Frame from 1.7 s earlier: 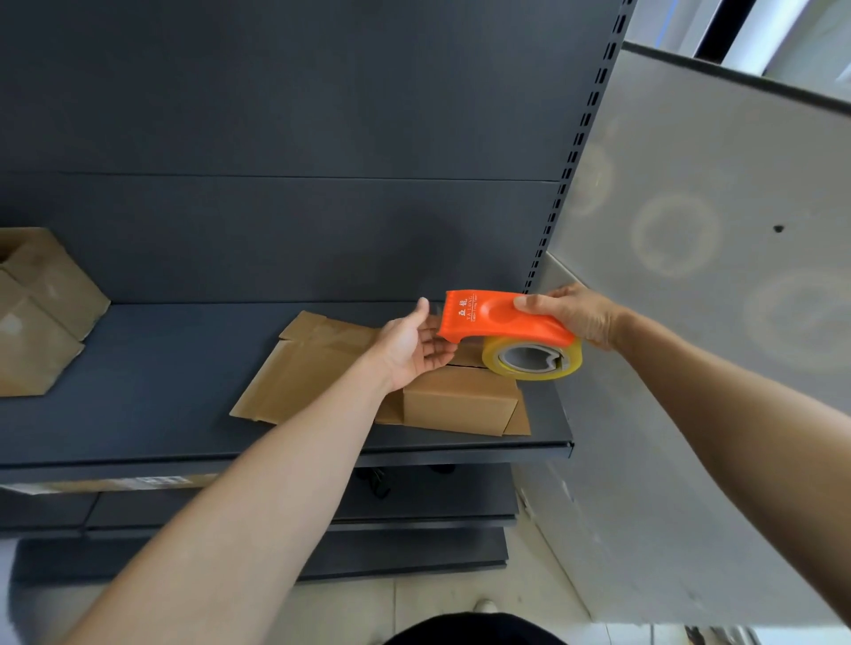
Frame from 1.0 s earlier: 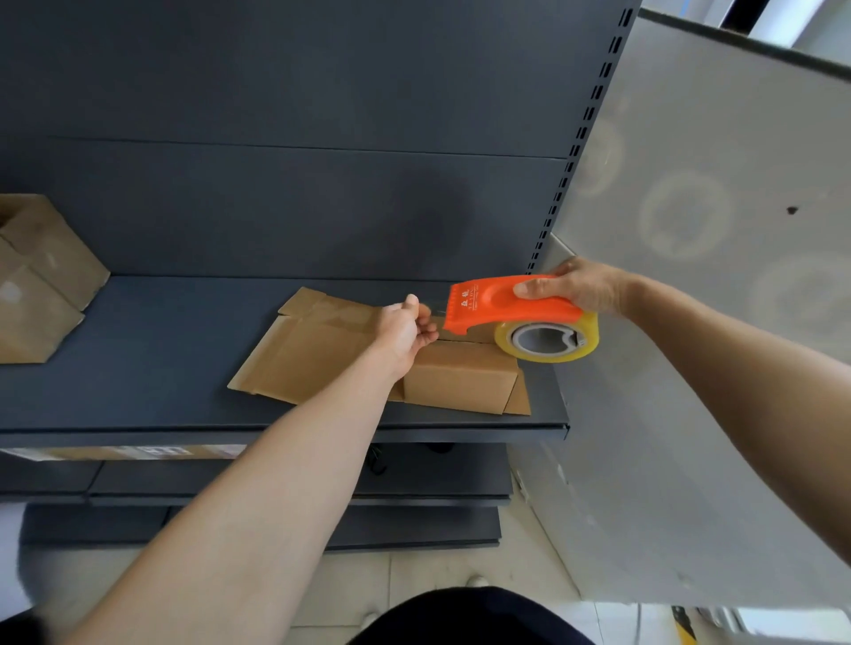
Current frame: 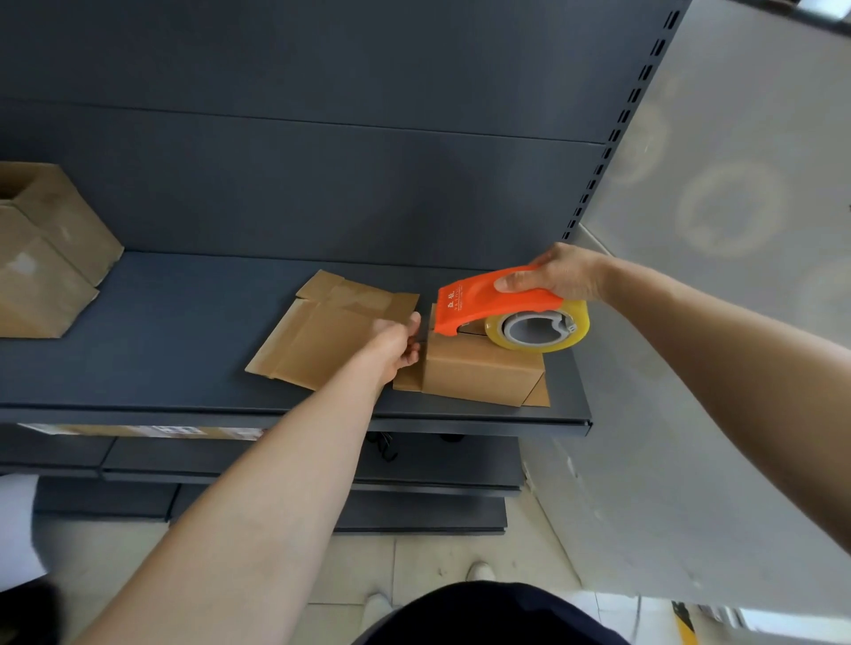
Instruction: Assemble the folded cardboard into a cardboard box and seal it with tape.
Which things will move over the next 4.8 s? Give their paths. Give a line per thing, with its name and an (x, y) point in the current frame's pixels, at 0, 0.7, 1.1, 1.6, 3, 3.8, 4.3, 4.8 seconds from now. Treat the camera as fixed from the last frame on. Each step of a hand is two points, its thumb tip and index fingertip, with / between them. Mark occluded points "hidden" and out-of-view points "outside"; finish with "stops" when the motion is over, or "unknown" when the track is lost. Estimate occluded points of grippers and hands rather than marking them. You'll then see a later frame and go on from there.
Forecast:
orange tape dispenser with tape roll: (515, 307) (513, 306) (511, 306) (508, 306) (629, 325) (668, 358) (597, 360) (536, 300)
small brown cardboard box: (483, 363) (484, 364) (485, 364) (486, 363) (510, 357) (514, 358) stops
left hand: (420, 316)/(418, 331) (426, 333)/(417, 359) (446, 327)/(450, 298) (450, 320)/(460, 308) (461, 310)/(484, 309) (461, 308)/(484, 307) (460, 312)/(449, 297) (467, 308)/(453, 310)
right hand: (490, 279)/(515, 291) (486, 274)/(511, 288) (489, 273)/(514, 290) (491, 269)/(510, 287) (662, 299)/(661, 321) (676, 346)/(704, 353) (596, 349)/(626, 344) (567, 304)/(577, 290)

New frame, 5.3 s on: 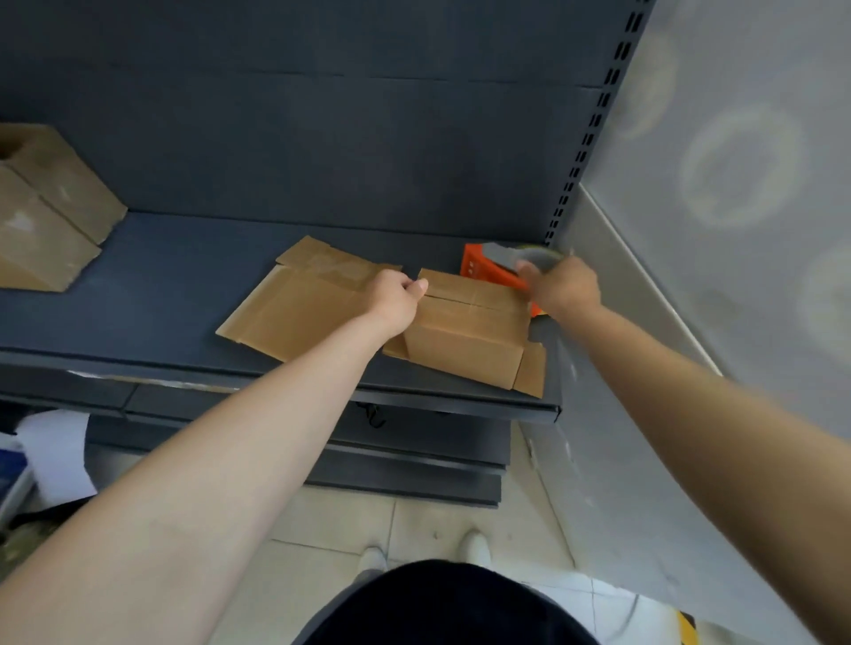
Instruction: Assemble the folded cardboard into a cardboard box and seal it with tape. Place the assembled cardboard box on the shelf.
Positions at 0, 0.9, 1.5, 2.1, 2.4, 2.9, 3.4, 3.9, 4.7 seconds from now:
orange tape dispenser with tape roll: (512, 270) (529, 281) stops
small brown cardboard box: (468, 328) (486, 330) (417, 267) (359, 278) (325, 239) (151, 197) (125, 194) stops
left hand: (422, 277)/(419, 297) (438, 257)/(425, 285) (368, 280)/(358, 254) (304, 274)/(298, 268) (271, 253)/(262, 242) (83, 198)/(92, 193) (68, 169)/(77, 184) (73, 175)/(80, 193) (279, 305)/(252, 303)
right hand: (519, 261)/(537, 282) (540, 283)/(547, 306) (477, 217)/(475, 245) (391, 220)/(425, 261) (352, 160)/(396, 207) (161, 118)/(193, 169) (129, 125)/(160, 173) (161, 134)/(176, 181) (348, 303)/(370, 312)

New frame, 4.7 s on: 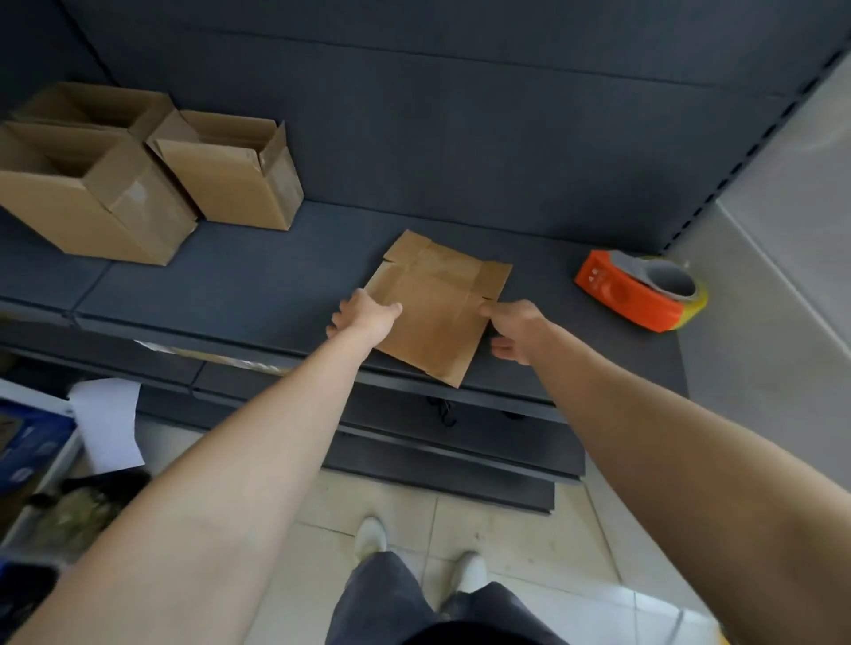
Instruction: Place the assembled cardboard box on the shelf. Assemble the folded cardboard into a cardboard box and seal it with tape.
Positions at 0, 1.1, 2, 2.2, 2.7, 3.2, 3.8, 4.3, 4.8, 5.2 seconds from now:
small brown cardboard box: (432, 306) (537, 294) (544, 293) (548, 296) (561, 306) (556, 299) (569, 291) (567, 292) (562, 289) (555, 300)
left hand: (400, 301)/(363, 297) (495, 217)/(460, 199) (521, 221)/(436, 216) (526, 233)/(439, 221) (537, 246)/(465, 215) (523, 250)/(498, 208) (529, 269)/(520, 216) (550, 261)/(535, 222) (526, 256)/(531, 224) (531, 283)/(529, 245)
right hand: (478, 306)/(490, 316) (578, 276)/(605, 225) (595, 250)/(595, 266) (603, 253)/(598, 267) (583, 240)/(577, 271) (603, 215)/(621, 251) (627, 209)/(640, 243) (617, 212)/(629, 245) (655, 251)/(624, 243) (609, 270)/(602, 253)

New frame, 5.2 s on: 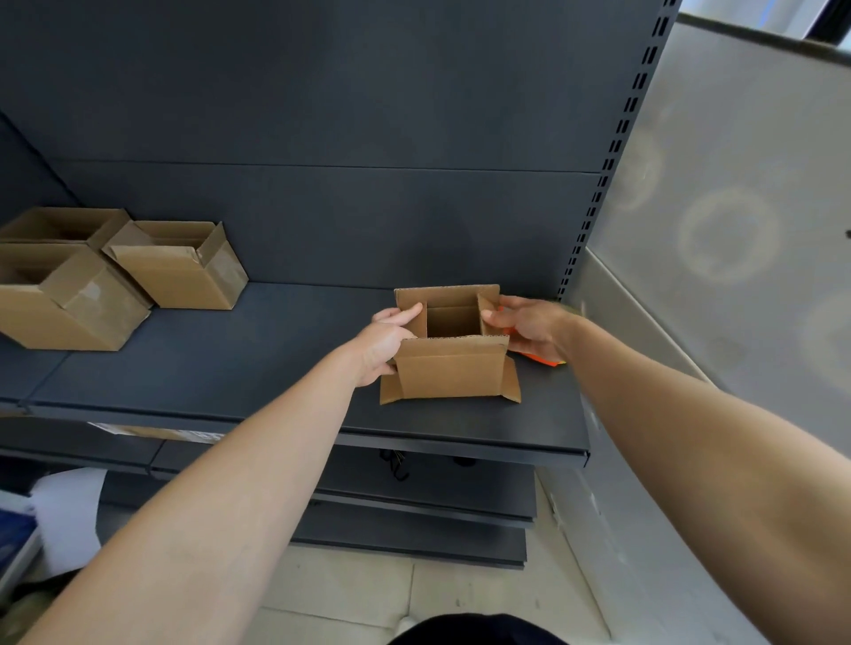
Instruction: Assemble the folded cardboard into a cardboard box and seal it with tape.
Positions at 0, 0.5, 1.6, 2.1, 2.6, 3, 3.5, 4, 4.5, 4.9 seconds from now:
orange tape dispenser with tape roll: (543, 350) (543, 350) (543, 350) (543, 350) (534, 317) (568, 278) (549, 280) (463, 297) (445, 308) (465, 312)
small brown cardboard box: (449, 346) (452, 355) (449, 359) (450, 363) (453, 361) (459, 360) (457, 367) (448, 368) stops
left hand: (418, 333)/(419, 303) (436, 334)/(426, 319) (433, 348)/(391, 296) (440, 338)/(432, 335) (440, 331)/(435, 335) (443, 334)/(436, 336) (437, 334)/(435, 337) (429, 274)/(440, 296) (420, 314)/(429, 313) (413, 320)/(422, 320)
right hand: (482, 316)/(484, 302) (485, 343)/(494, 321) (483, 295)/(487, 323) (482, 342)/(488, 320) (520, 346)/(550, 331) (537, 305)/(533, 305) (500, 254)/(504, 290) (487, 254)/(497, 287) (478, 256)/(491, 291) (491, 274)/(510, 298)

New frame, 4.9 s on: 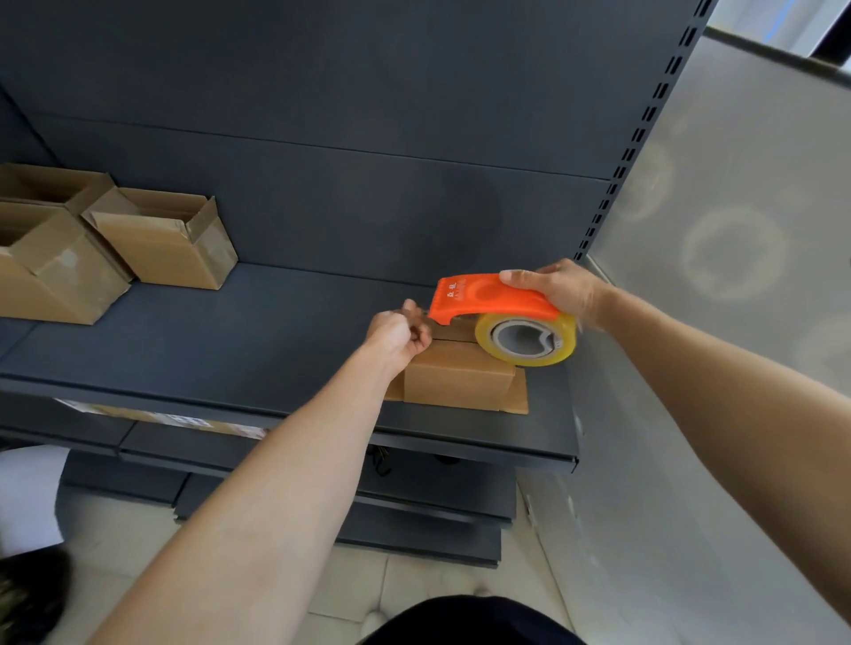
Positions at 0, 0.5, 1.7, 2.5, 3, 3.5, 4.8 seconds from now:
orange tape dispenser with tape roll: (507, 314) (517, 314) (502, 318) (500, 318) (495, 315) (648, 312) (532, 324)
small brown cardboard box: (459, 368) (459, 368) (449, 364) (455, 363) (460, 361) (467, 354) (473, 346)
left hand: (413, 315)/(422, 315) (409, 286)/(406, 290) (407, 334)/(402, 344) (423, 317)/(412, 316) (418, 323)/(414, 319) (418, 321)/(420, 318) (420, 315)/(409, 318)
right hand: (499, 273)/(515, 300) (489, 272)/(519, 293) (464, 277)/(503, 294) (464, 277)/(503, 289) (468, 284)/(496, 294) (621, 289)/(649, 297) (544, 350)/(552, 319)

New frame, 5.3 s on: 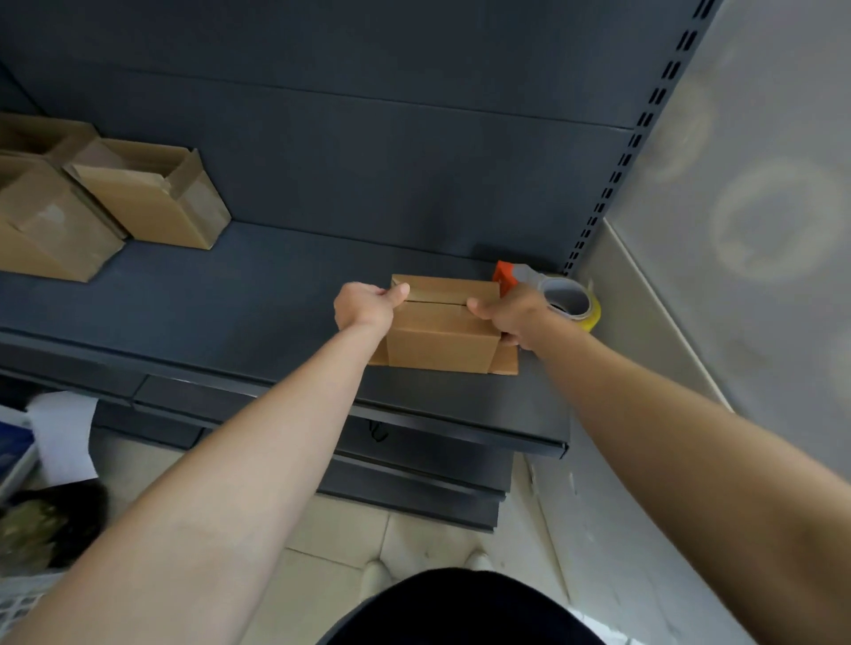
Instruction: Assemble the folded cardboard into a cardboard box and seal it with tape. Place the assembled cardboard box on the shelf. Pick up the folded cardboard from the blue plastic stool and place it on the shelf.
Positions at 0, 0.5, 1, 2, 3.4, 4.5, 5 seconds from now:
small brown cardboard box: (444, 323) (418, 317) (398, 311) (394, 309) (104, 234) outside outside
left hand: (406, 283)/(395, 296) (371, 247)/(355, 284) (356, 315)/(343, 308) (338, 301)/(341, 291) (57, 212)/(57, 213) outside unknown
right hand: (463, 301)/(492, 305) (477, 254)/(476, 295) (438, 300)/(465, 309) (442, 256)/(465, 291) (132, 172)/(155, 207) outside outside

